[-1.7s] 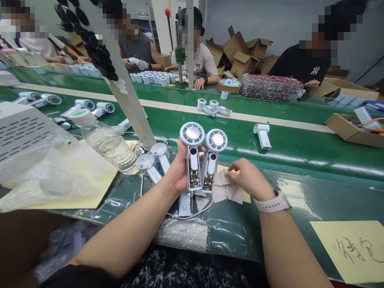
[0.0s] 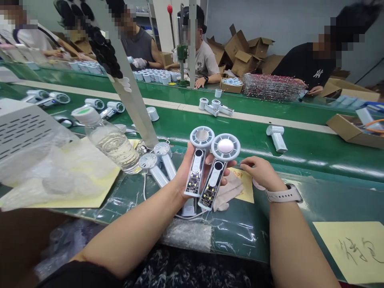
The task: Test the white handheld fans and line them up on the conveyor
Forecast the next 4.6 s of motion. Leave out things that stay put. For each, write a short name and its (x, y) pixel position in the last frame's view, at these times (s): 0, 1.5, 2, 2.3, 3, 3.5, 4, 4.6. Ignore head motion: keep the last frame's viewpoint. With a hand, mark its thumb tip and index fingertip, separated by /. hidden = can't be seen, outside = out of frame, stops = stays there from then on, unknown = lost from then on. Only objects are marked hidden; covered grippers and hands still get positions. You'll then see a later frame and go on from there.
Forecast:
white handheld fan: (198, 158) (204, 160) stops
beige wiping cloth: (229, 190) (233, 188) (235, 189) (233, 189) (236, 185) (235, 185) (234, 188) (236, 184)
left hand: (193, 138)/(207, 165) (203, 143)/(212, 167) (204, 143)/(213, 169) (204, 143)/(213, 168) (204, 143)/(212, 168) (204, 143)/(213, 168) (206, 144)/(214, 168) (207, 143)/(214, 169)
right hand: (238, 165)/(234, 166) (235, 166)/(233, 148) (235, 166)/(234, 149) (237, 169)/(234, 148) (237, 170)/(235, 151) stops

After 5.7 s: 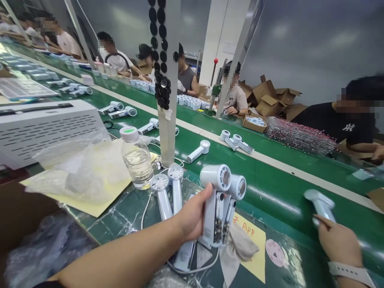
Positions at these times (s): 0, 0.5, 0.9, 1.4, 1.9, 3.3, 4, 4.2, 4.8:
white handheld fan: (213, 200) (197, 228) (219, 225) (231, 210) (241, 217) (179, 202) (316, 246) outside outside
white handheld fan: (231, 204) (221, 232) (245, 229) (268, 237) (278, 243) hidden outside outside outside
white handheld fan: (322, 208) (279, 241) stops
white handheld fan: (185, 254) (185, 254) (185, 254) (185, 254) (185, 254) (185, 254) (185, 254) (195, 223) (202, 181)
left hand: (210, 182)/(223, 198) (221, 190)/(226, 191) (223, 186)/(233, 186) (234, 214)/(228, 198) (235, 212)/(238, 197) (223, 224)/(212, 205) (222, 212)/(220, 183) (200, 210)/(199, 193) (211, 170)/(205, 161)
right hand: (317, 219)/(306, 218) (238, 226)/(233, 210) (246, 226)/(240, 212) (273, 217)/(243, 215) (283, 218)/(268, 207) unknown

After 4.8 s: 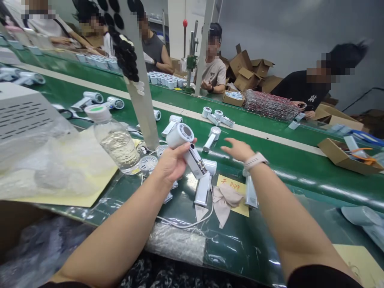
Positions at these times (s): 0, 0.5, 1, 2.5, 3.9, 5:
white handheld fan: (187, 149) (173, 153) (178, 151) (178, 154) (209, 153) (206, 154)
white handheld fan: (212, 138) (211, 140) (200, 144) (199, 148) (237, 164) (231, 167)
white charging cable: (192, 226) (192, 226) (191, 228) (188, 233) (193, 222) (193, 222)
left hand: (195, 143)/(189, 137) (170, 141)/(195, 149) (168, 134)/(193, 145) (161, 144)/(191, 160) (215, 172)/(211, 156) (212, 165)/(207, 156)
right hand: (221, 148)/(225, 143) (222, 146)/(214, 151) (207, 187)/(203, 187) (202, 181)/(204, 196) (228, 178)/(228, 166) (225, 173)/(223, 169)

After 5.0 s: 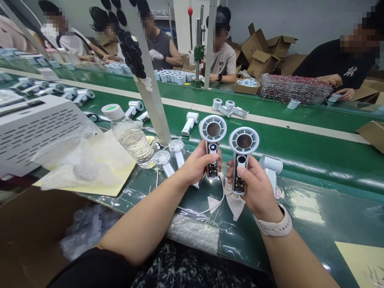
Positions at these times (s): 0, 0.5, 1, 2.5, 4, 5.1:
white handheld fan: (212, 144) (215, 147) (218, 152) (227, 157) (187, 149) outside
white handheld fan: (242, 158) (246, 157) (246, 159) (256, 161) (332, 173) outside
left hand: (221, 155)/(216, 147) (224, 158)/(220, 152) (212, 145)/(212, 149) (224, 156)/(222, 151) (201, 164)/(212, 160) (201, 164)/(212, 160)
right hand: (236, 164)/(234, 160) (237, 163)/(236, 158) (255, 151)/(236, 156) (258, 153)/(253, 148) (300, 179)/(289, 159) unknown

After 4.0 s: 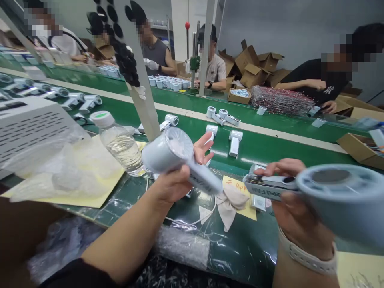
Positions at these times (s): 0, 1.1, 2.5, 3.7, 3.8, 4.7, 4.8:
white handheld fan: (180, 160) outside outside hidden hidden hidden hidden
white handheld fan: (312, 192) outside outside hidden hidden hidden hidden
white handheld fan: (211, 134) (211, 134) (188, 160) (174, 161) (169, 161) (187, 162) (207, 178)
white handheld fan: (235, 142) (235, 142) (201, 157) (190, 157) (188, 156) (202, 159) (217, 153)
white charging cable: (195, 225) (195, 225) (195, 229) (191, 240) (191, 242) (193, 231) (193, 231)
left hand: (191, 181)/(204, 174) (194, 175)/(205, 171) (182, 147)/(202, 158) (157, 145)/(189, 159) (155, 144)/(187, 158) (188, 158)/(203, 156) (206, 174)/(213, 164)

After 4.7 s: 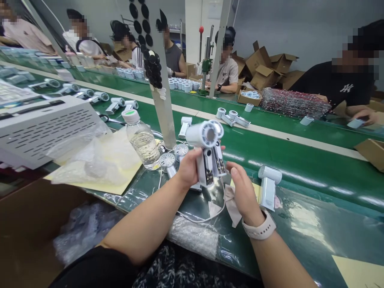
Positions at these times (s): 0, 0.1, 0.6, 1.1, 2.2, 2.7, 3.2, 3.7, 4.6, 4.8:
white handheld fan: (205, 150) (220, 166) (213, 149) (215, 152) (215, 150) (216, 152) (218, 156) (214, 159) (226, 161) (227, 161)
white handheld fan: (218, 149) (229, 146) (245, 157) (246, 157) (243, 160) (244, 160) (243, 164) (246, 169) (252, 167) (250, 167)
left hand: (202, 150)/(215, 150) (218, 164)/(224, 158) (225, 167)/(223, 152) (225, 169)/(225, 153) (223, 163)/(219, 152) (223, 165)/(219, 153) (218, 152)/(215, 153) (230, 167)/(222, 158) (227, 164)/(224, 155) (227, 164)/(222, 156)
right hand: (230, 168)/(223, 169) (233, 168)/(229, 158) (237, 168)/(239, 161) (237, 168)/(242, 160) (239, 166)/(240, 164) (239, 165)/(240, 164) (252, 157)/(237, 159) (253, 162)/(242, 166) (258, 160)/(254, 155) (253, 163)/(252, 156)

